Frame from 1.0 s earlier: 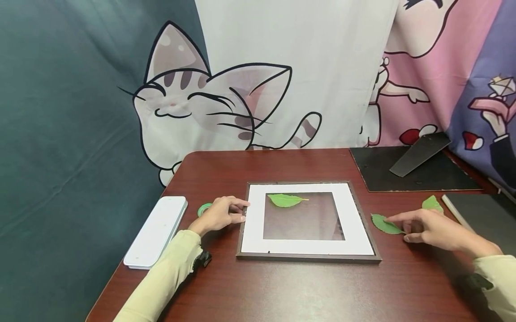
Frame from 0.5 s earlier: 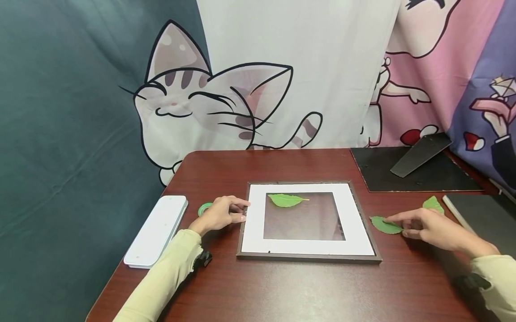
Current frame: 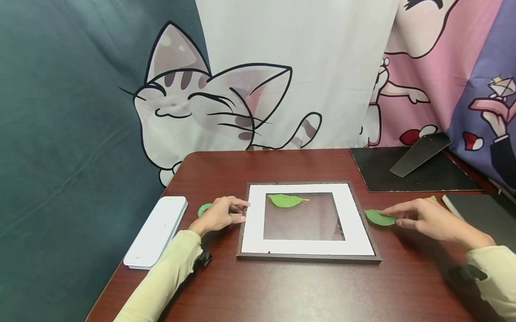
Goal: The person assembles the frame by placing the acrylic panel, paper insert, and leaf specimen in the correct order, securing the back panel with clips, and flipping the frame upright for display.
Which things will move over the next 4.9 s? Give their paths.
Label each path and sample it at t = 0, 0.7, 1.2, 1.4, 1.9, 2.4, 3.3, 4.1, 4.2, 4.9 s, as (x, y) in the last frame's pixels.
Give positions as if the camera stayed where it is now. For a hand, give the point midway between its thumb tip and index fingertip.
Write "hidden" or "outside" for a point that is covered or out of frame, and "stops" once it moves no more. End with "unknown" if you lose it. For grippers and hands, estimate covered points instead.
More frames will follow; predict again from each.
dark green leaf: (380, 217) (349, 200) (308, 206) (296, 213) (287, 218) stops
light green leaf: (433, 199) (433, 199) (433, 199) (433, 199) (433, 199) (433, 199) (433, 199) (423, 211) (419, 211) (371, 201)
right hand: (391, 219) (358, 201) (316, 205) (305, 210) (294, 216) (301, 214) (406, 205) (422, 213) (419, 214) (379, 201)

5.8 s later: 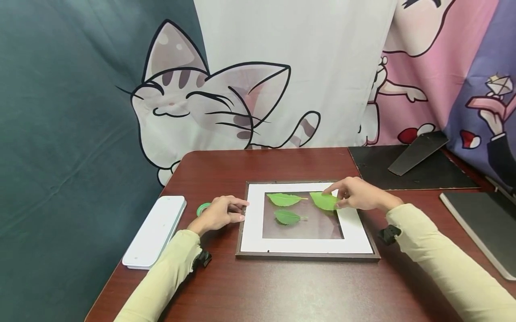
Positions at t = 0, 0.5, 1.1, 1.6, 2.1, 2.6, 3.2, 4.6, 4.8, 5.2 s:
light green leaf: (325, 201) (316, 210) (315, 207) (320, 205) stops
black frame back panel with stand: (409, 166) (409, 166) (409, 166) (409, 166) (409, 166) (409, 166) (409, 166) (391, 167) stops
right hand: (331, 202) (321, 211) (317, 206) (322, 205) (322, 208) (339, 188) (399, 159) (398, 144) (398, 141) (404, 135)

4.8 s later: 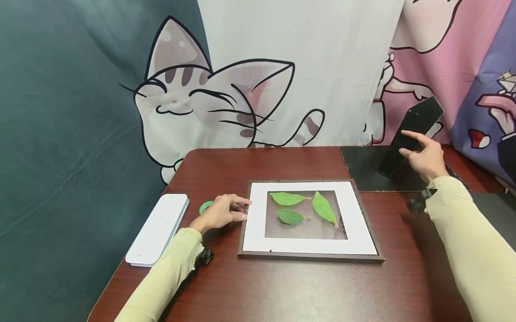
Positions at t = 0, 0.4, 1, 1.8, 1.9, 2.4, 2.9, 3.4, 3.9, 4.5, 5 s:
black frame back panel with stand: (397, 167) (398, 168) (386, 158) (310, 172) (309, 172) (303, 173) (298, 184) (300, 186) (301, 189) (307, 198) (309, 204)
left hand: (248, 212) (248, 212) (249, 210) (282, 166) (280, 168) (267, 171) (261, 179) (260, 180) (260, 182) (259, 191) (247, 203)
right hand: (404, 140) (410, 134) (399, 120) (322, 131) (321, 131) (330, 130) (343, 135) (345, 152) (347, 167) (350, 178) (353, 183)

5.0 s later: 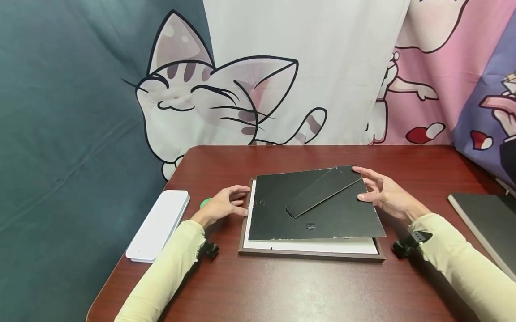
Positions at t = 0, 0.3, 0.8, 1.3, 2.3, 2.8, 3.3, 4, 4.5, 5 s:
black frame back panel with stand: (311, 203) (310, 205) (308, 209) (308, 212) stops
left hand: (248, 201) (249, 204) (249, 203) (250, 205) (251, 206) (251, 206) (252, 210) (266, 228) stops
right hand: (355, 183) (353, 184) (351, 187) (347, 192) (345, 187) (344, 187) (351, 191) stops

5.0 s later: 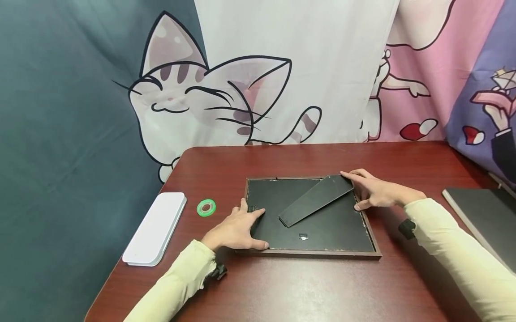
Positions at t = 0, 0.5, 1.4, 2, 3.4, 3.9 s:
left hand: (266, 227) (266, 226) (265, 221) (271, 181) (270, 186) (270, 186)

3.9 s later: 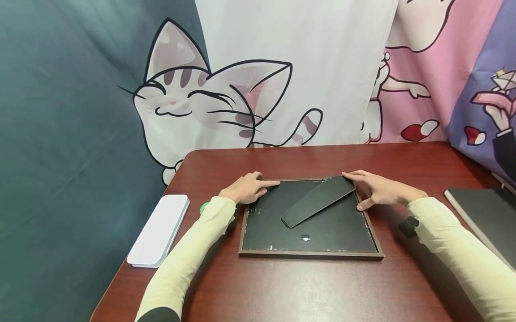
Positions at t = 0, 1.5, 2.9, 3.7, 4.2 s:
left hand: (272, 187) (323, 159) (314, 161) stops
right hand: (351, 192) (332, 157) (336, 179) (333, 187) (333, 186)

